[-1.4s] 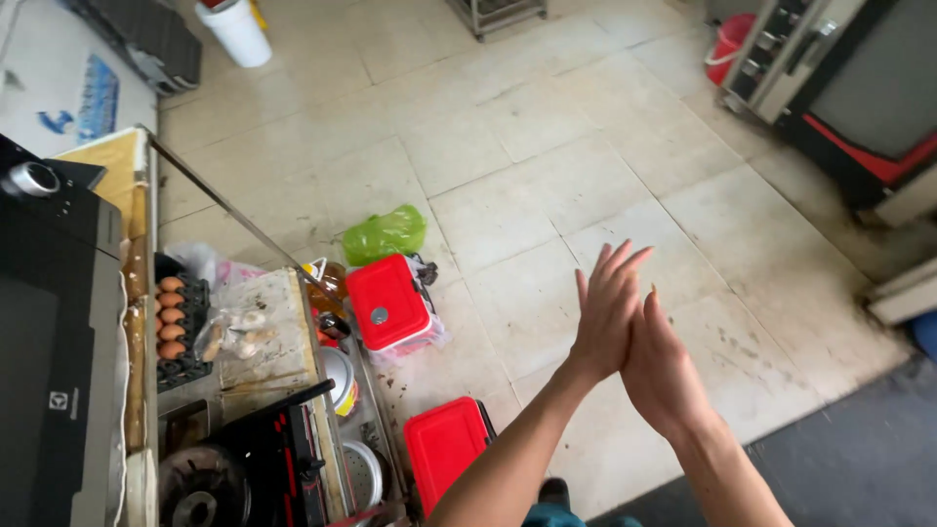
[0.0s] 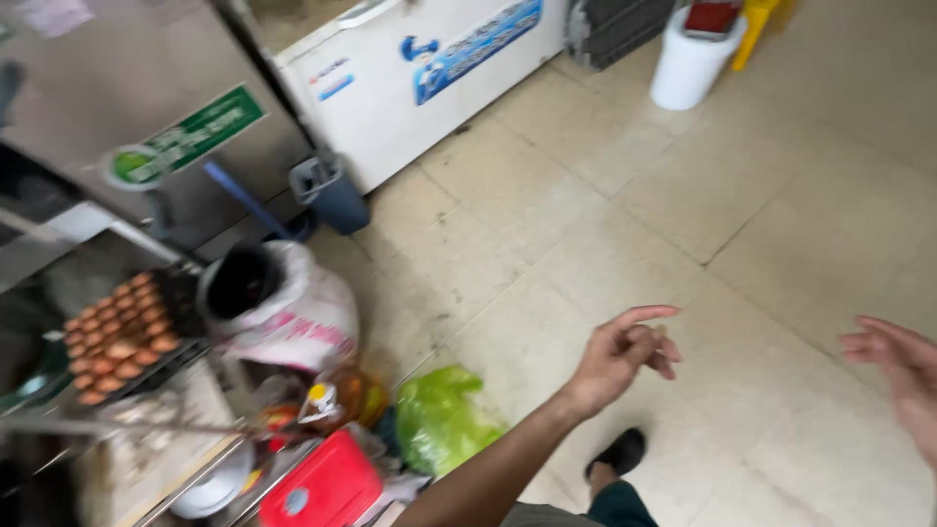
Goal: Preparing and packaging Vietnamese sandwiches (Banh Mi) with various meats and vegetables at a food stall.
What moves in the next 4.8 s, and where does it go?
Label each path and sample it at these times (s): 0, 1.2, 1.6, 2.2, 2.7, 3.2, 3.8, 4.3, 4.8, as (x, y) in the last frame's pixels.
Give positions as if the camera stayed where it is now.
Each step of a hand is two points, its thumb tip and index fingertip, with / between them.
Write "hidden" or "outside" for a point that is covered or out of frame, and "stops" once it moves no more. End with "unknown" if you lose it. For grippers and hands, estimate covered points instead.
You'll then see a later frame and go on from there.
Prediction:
white lidded plastic bucket: (693, 59) (693, 59) (693, 59) (693, 59) (693, 59) (693, 59) (570, 157) (469, 124) (384, 135)
steel tray of red shredded meat: (710, 18) (710, 18) (710, 18) (710, 18) (710, 18) (710, 18) (576, 141) (457, 111) (376, 126)
left hand: (659, 338)/(672, 312) (815, 50)/(796, 58) outside outside outside/(803, 28) outside/(772, 15) (580, 154)/(576, 186) (454, 129)/(448, 164) (376, 163)/(372, 173)
right hand: (868, 335)/(858, 313) outside outside outside outside outside (558, 68)/(551, 86) (449, 72)/(445, 82) (375, 112)/(371, 115)

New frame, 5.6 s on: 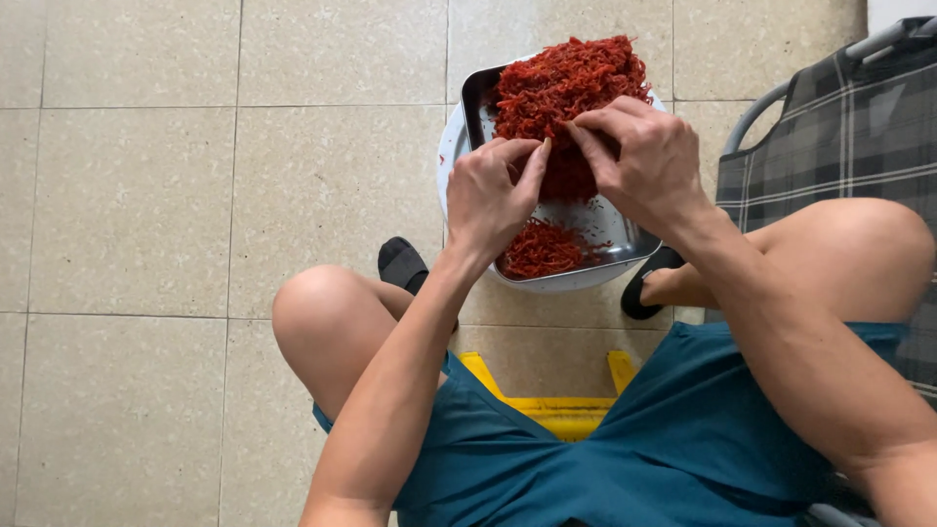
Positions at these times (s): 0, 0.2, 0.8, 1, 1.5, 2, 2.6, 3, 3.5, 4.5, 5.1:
small piece of red shredded meat: (562, 127) (572, 125) (584, 130) (583, 138) (582, 147) (591, 144) (574, 149) (575, 152) (586, 164) (582, 236) hidden
left hand: (543, 152)/(541, 148) (541, 147)/(538, 142) (555, 146)/(557, 126) (564, 159)/(578, 138) (567, 156)/(574, 150) (582, 155)/(591, 154) (557, 158)/(562, 150) (567, 167)/(570, 154) (569, 169)/(571, 162) (564, 233)/(563, 239) (562, 193)/(564, 183)
right hand: (578, 130)/(580, 124) (585, 126)/(585, 118) (606, 135)/(603, 124) (600, 142)/(595, 133) (607, 141)/(605, 130) (606, 156)/(598, 144) (594, 157)/(589, 149) (589, 168)/(582, 157) (608, 174)/(606, 167) (604, 237)/(606, 235) (605, 131)/(605, 122)

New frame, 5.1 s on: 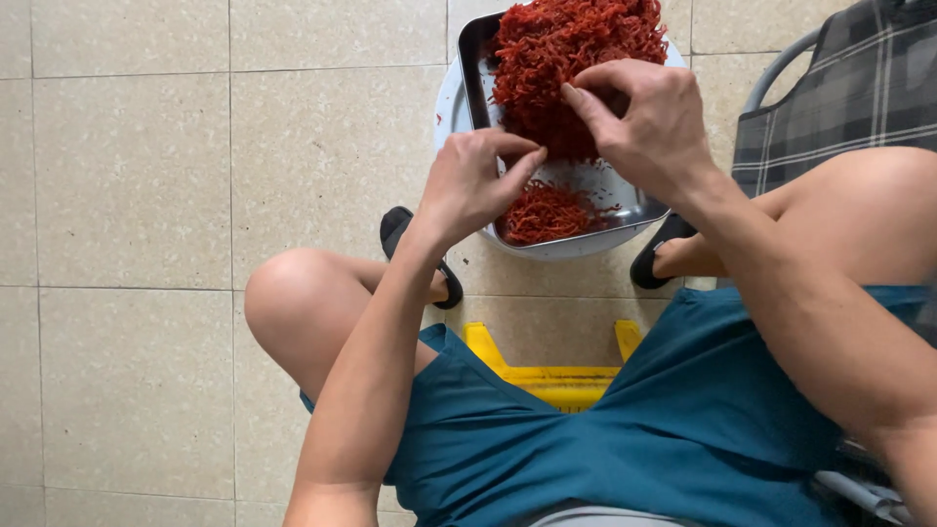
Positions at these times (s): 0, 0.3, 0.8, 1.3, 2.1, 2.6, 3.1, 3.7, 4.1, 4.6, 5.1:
small piece of red shredded meat: (561, 91) (556, 108) (552, 118) (544, 133) (559, 138) (564, 135) (559, 123) (549, 113) (562, 143) (572, 201) hidden
left hand: (534, 161)/(536, 151) (543, 123)/(554, 117) (534, 129)/(543, 119) (533, 137)/(544, 138) (552, 150)/(561, 140) (556, 149)/(562, 134) (552, 132)/(558, 123) (529, 121)/(535, 114) (523, 140)/(527, 133) (542, 195)/(539, 194) (534, 182)/(533, 179)
right hand: (572, 92)/(572, 82) (570, 127)/(565, 106) (583, 118)/(580, 111) (583, 165)/(583, 154) (580, 144)/(573, 135) (577, 141)/(569, 130) (570, 135)/(560, 126) (574, 118)/(567, 110) (603, 149)/(595, 136) (603, 197)/(606, 188) (575, 161)/(573, 161)

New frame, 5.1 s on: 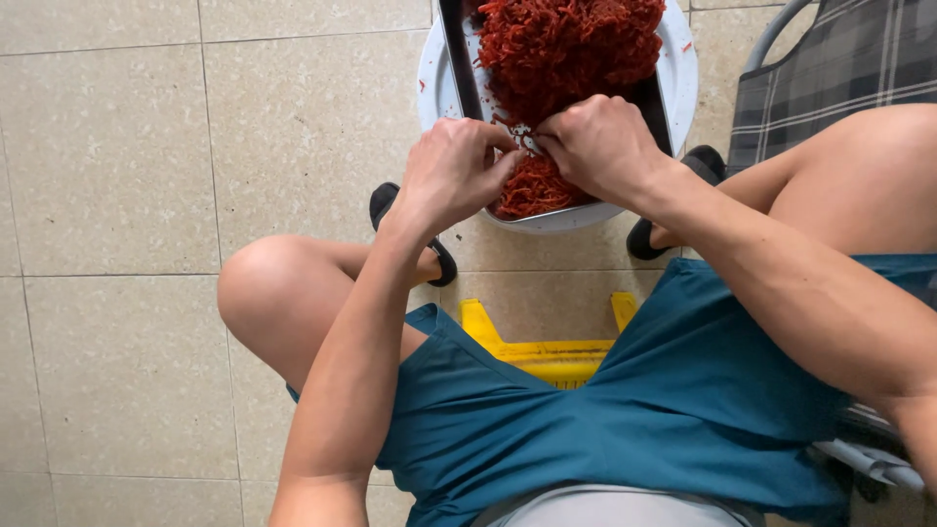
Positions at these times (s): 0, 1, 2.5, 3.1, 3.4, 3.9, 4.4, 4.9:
small piece of red shredded meat: (531, 136) (530, 101) (560, 71) (526, 91) (537, 81) (573, 133) hidden hidden
left hand: (509, 158)/(508, 156) (512, 118)/(526, 117) (484, 95)/(491, 86) (518, 108)/(526, 91) (523, 101)/(530, 87) (530, 143)/(524, 160) (520, 173)/(517, 185) (518, 129)/(519, 120)
right hand: (550, 136)/(548, 136) (550, 106)/(547, 93) (575, 73)/(567, 68) (537, 98)/(534, 83) (558, 87)/(555, 76) (601, 137)/(596, 127) (557, 124)/(550, 116) (548, 120)/(540, 109)

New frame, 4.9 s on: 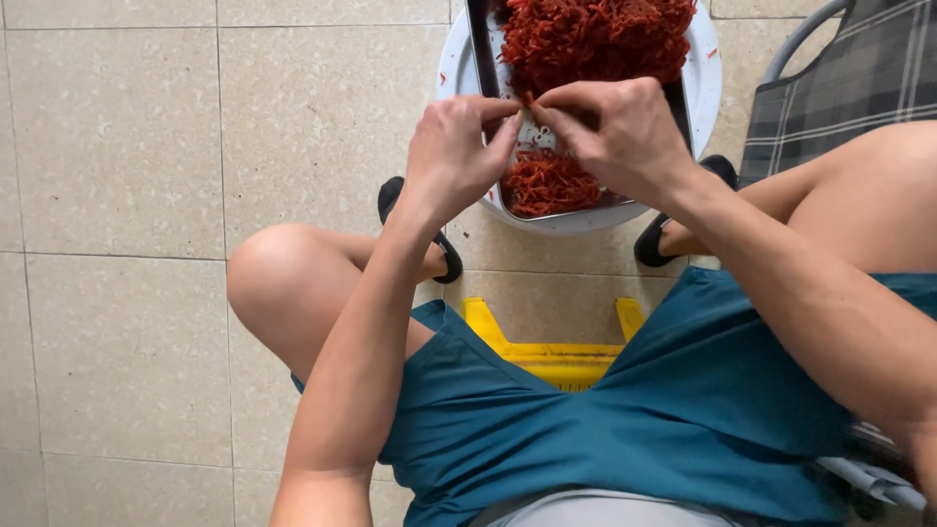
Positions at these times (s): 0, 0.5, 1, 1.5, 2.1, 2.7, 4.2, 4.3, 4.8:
small piece of red shredded meat: (527, 102) (529, 105) (529, 94) (516, 74) (523, 89) (519, 107) (529, 127) stops
left hand: (514, 123)/(516, 115) (520, 109)/(526, 95) (513, 113)/(528, 93) (489, 93)/(492, 73) (501, 115)/(512, 108) (503, 119)/(518, 116) (518, 138)/(529, 139) (515, 136)/(526, 139) (515, 145)/(522, 143)
right hand: (546, 115)/(537, 104) (544, 118)/(532, 101) (542, 102)/(528, 100) (558, 71)/(541, 63) (543, 86)/(529, 86) (534, 130)/(523, 106) (541, 137)/(531, 124) (541, 137)/(532, 122) (556, 134)/(548, 123)

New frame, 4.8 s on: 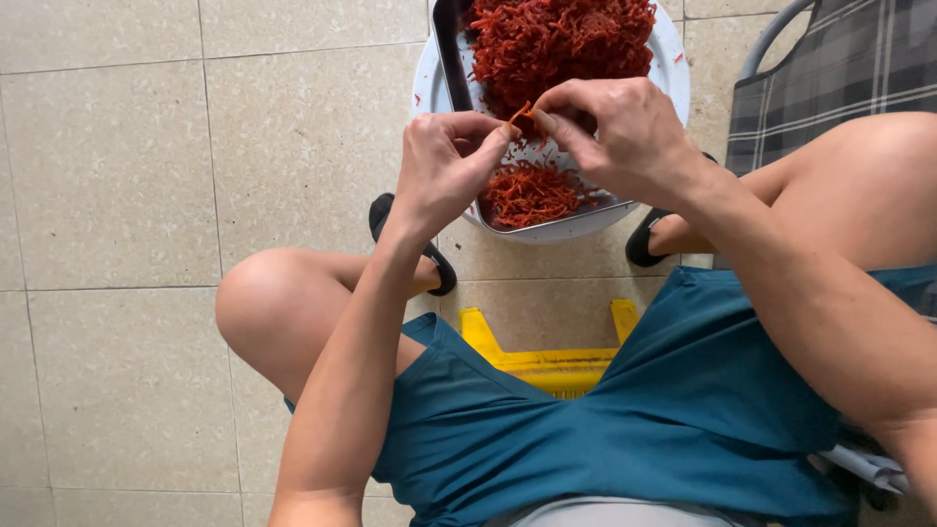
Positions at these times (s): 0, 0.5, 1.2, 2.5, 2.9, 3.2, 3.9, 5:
small piece of red shredded meat: (521, 116) (549, 112) (536, 132) (542, 126) (526, 122) (512, 114) (500, 109) (500, 135)
left hand: (505, 135)/(512, 133) (524, 167)/(519, 166) (528, 148)/(536, 142) (531, 139)/(539, 125) (520, 127)/(527, 115) (504, 118)/(518, 110) (492, 116)/(507, 106) (487, 148)/(493, 138)
right hand: (546, 122)/(538, 111) (560, 117)/(554, 112) (563, 151)/(560, 140) (556, 127)/(551, 120) (558, 140)/(561, 132) (540, 143)/(536, 135) (523, 123)/(508, 115) (522, 137)/(517, 131)

